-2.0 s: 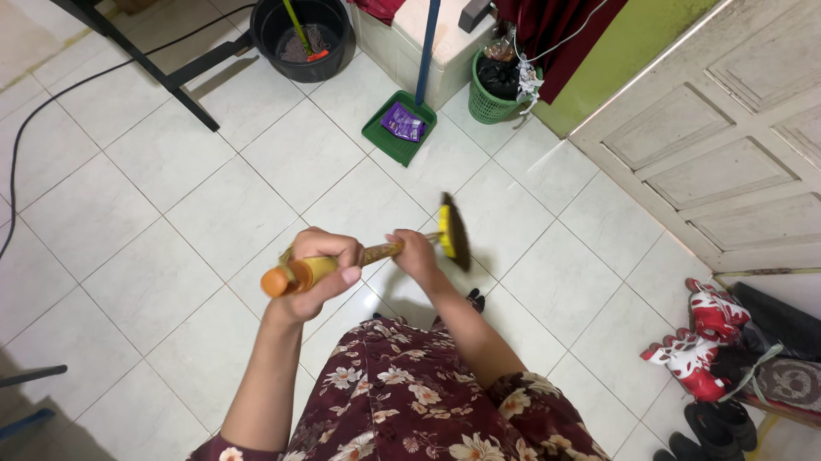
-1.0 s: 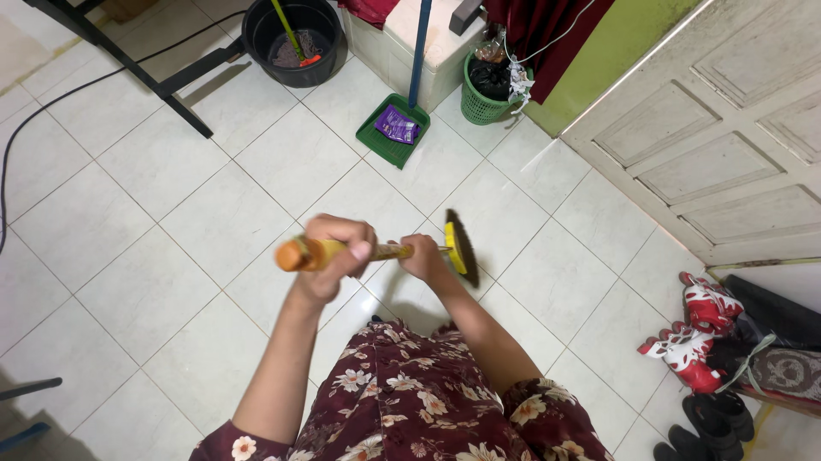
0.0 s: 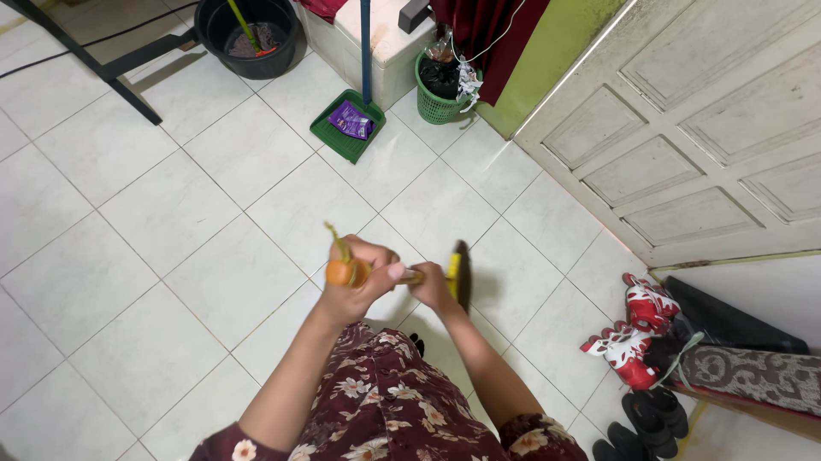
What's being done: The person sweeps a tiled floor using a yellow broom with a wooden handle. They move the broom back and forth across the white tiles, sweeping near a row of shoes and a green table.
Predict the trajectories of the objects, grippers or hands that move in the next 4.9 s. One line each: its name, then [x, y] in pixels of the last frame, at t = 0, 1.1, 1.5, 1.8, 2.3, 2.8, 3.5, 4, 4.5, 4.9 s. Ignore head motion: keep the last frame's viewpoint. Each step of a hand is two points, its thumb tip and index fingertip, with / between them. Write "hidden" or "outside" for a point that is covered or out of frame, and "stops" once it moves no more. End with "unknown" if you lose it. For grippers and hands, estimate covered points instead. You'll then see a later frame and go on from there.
yellow broom with wooden handle: [410, 277] [343, 278] [349, 255] [340, 259] [256, 231] [351, 260] [358, 265] [382, 303] [430, 341] [406, 352]
left hand: [401, 265]/[365, 289] [295, 282]/[278, 299] [279, 242]/[267, 258] [277, 244]/[254, 256] [132, 223]/[121, 231] [292, 241]/[267, 239] [200, 187]/[273, 251] [279, 264]/[318, 318] [341, 304]/[375, 364] [302, 348]/[355, 388]
right hand: [410, 278]/[412, 279] [360, 278]/[363, 283] [379, 261]/[385, 263] [371, 267]/[375, 265] [291, 224]/[308, 242] [380, 273]/[382, 270] [387, 266]/[390, 278] [388, 298]/[392, 297] [438, 323]/[445, 334] [413, 328]/[417, 332]

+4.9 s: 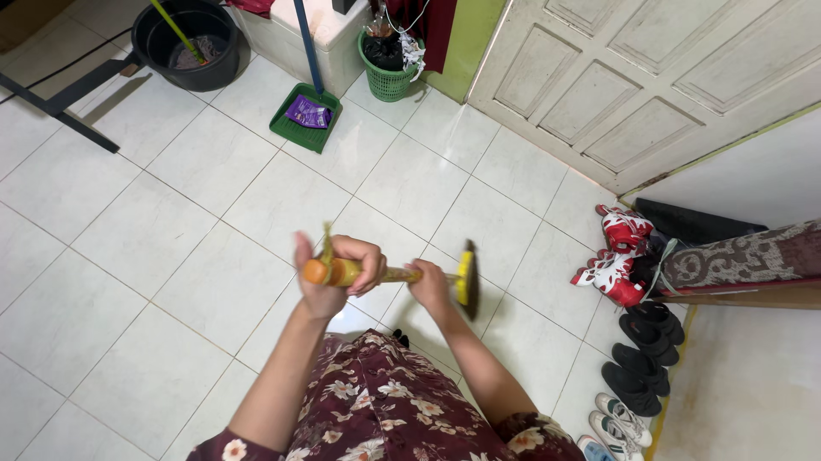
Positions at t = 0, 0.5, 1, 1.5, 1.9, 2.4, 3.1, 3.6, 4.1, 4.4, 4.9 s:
yellow broom with wooden handle: [400, 274] [364, 279] [311, 302] [314, 317] [421, 368] [438, 399] [513, 369] [585, 330] [619, 310] [634, 312] [646, 304]
left hand: [291, 241]/[352, 286] [204, 273]/[294, 302] [158, 278]/[218, 330] [140, 291]/[201, 354] [363, 334]/[365, 385] outside/[395, 453] [569, 421]/[523, 410] [632, 328]/[597, 333] [726, 321]/[675, 318] [691, 309]/[659, 317] [768, 332]/[721, 338]
right hand: [407, 269]/[412, 272] [385, 262]/[390, 274] [340, 282]/[349, 296] [361, 293]/[366, 310] [436, 349]/[443, 355] [439, 364]/[440, 367] [490, 346]/[492, 339] [570, 328]/[576, 328] [575, 306]/[572, 307] [607, 318]/[605, 318] [585, 286]/[590, 300]

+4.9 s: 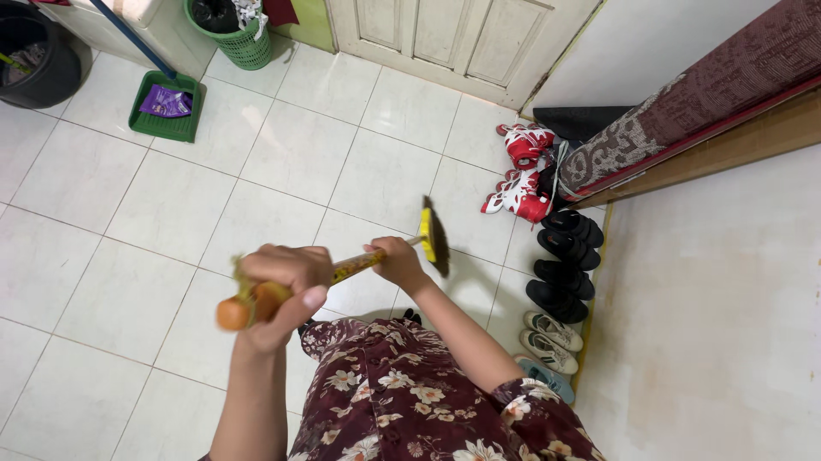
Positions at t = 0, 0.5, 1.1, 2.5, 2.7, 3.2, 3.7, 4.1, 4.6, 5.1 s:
yellow broom with wooden handle: [358, 264] [386, 271] [240, 248] [371, 186] [366, 164] [426, 141] [345, 123] [370, 156] [196, 172] [243, 199]
left hand: [320, 294]/[281, 312] [339, 278]/[310, 294] [138, 280]/[113, 298] [329, 177]/[296, 188] [343, 148]/[310, 164] [411, 130]/[382, 141] [292, 90]/[272, 112] [329, 135]/[313, 153] [48, 162]/[49, 183] [117, 168]/[108, 190]
right hand: [365, 249]/[378, 260] [411, 264]/[418, 269] [283, 231]/[295, 239] [397, 187]/[401, 188] [373, 171]/[378, 173] [437, 148]/[446, 149] [362, 140]/[374, 147] [387, 165]/[400, 169] [238, 178]/[261, 191] [304, 211]/[299, 206]

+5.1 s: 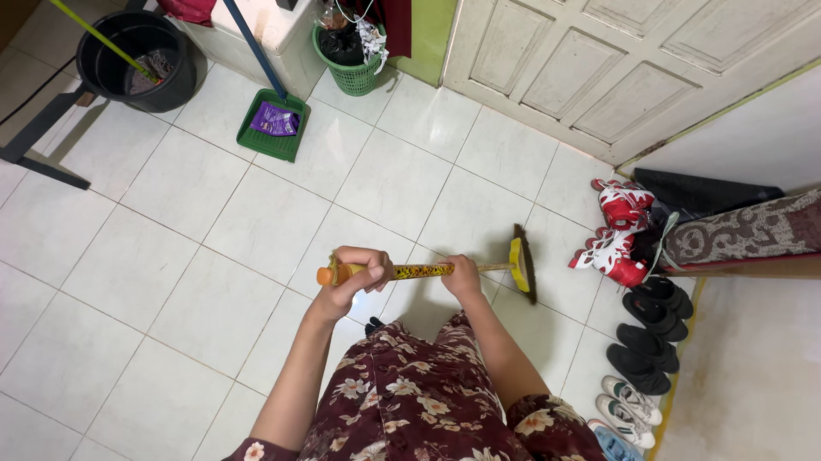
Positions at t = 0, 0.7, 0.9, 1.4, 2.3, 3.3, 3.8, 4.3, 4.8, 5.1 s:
yellow broom with wooden handle: [422, 271] [439, 263] [488, 292] [491, 292] [552, 342] [391, 358] [288, 350] [329, 351] [208, 343] [292, 313]
left hand: [380, 269]/[358, 285] [400, 270]/[381, 284] [469, 287]/[446, 299] [526, 323]/[484, 329] [625, 428]/[569, 421] [365, 455]/[330, 454] [150, 455]/outside [246, 410]/[214, 422] outside [196, 367]/[181, 382]
right hand: [444, 270]/[439, 264] [459, 259]/[460, 258] [502, 294]/[504, 290] [479, 277]/[481, 284] [516, 310]/[527, 323] [402, 320]/[410, 328] [342, 300]/[350, 307] [360, 321]/[368, 326] [287, 295]/[284, 290] [338, 285]/[347, 285]

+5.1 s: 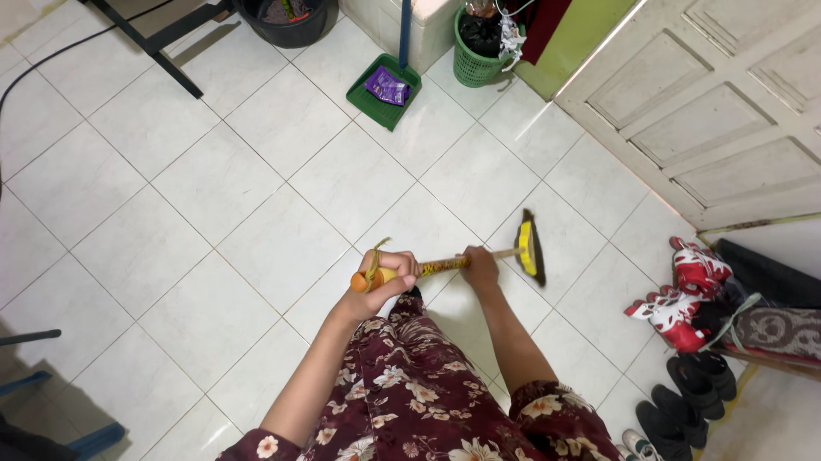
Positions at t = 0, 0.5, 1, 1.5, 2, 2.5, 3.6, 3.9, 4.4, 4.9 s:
yellow broom with wooden handle: [440, 265] [346, 229] [365, 241] [275, 194] [349, 257] [307, 250] [362, 369] [406, 392] [317, 404] [317, 447]
left hand: [410, 281]/[386, 291] [273, 264]/[262, 272] [287, 217]/[274, 236] [131, 197]/[148, 205] [279, 211]/[263, 234] [174, 234]/[180, 243] [275, 423]/[258, 421] [362, 407]/[334, 412] outside outside
right hand: [455, 256]/[462, 258] [365, 213]/[377, 225] [399, 251]/[401, 248] [323, 185]/[330, 196] [386, 269]/[390, 265] [355, 241]/[359, 256] [399, 334]/[403, 352] [429, 368]/[434, 380] [357, 348]/[365, 365] [363, 404]/[369, 418]

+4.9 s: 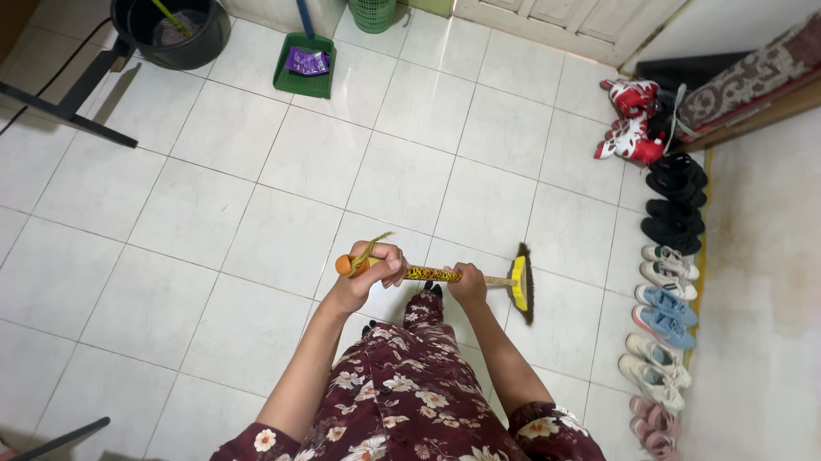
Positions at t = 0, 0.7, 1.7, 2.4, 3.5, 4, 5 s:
yellow broom with wooden handle: [434, 274] [434, 271] [571, 271] [552, 275] [412, 264] [427, 256] [404, 149]
left hand: [399, 261]/[381, 275] [383, 290]/[379, 292] [615, 278]/[585, 289] [623, 316]/[580, 320] [393, 299]/[370, 301] [385, 240]/[372, 252] [363, 132]/[362, 149]
right hand: [443, 265]/[453, 275] [442, 256]/[452, 272] [551, 258]/[554, 268] [512, 257]/[521, 271] [411, 247]/[424, 258] [447, 261]/[456, 262] [419, 155]/[431, 162]

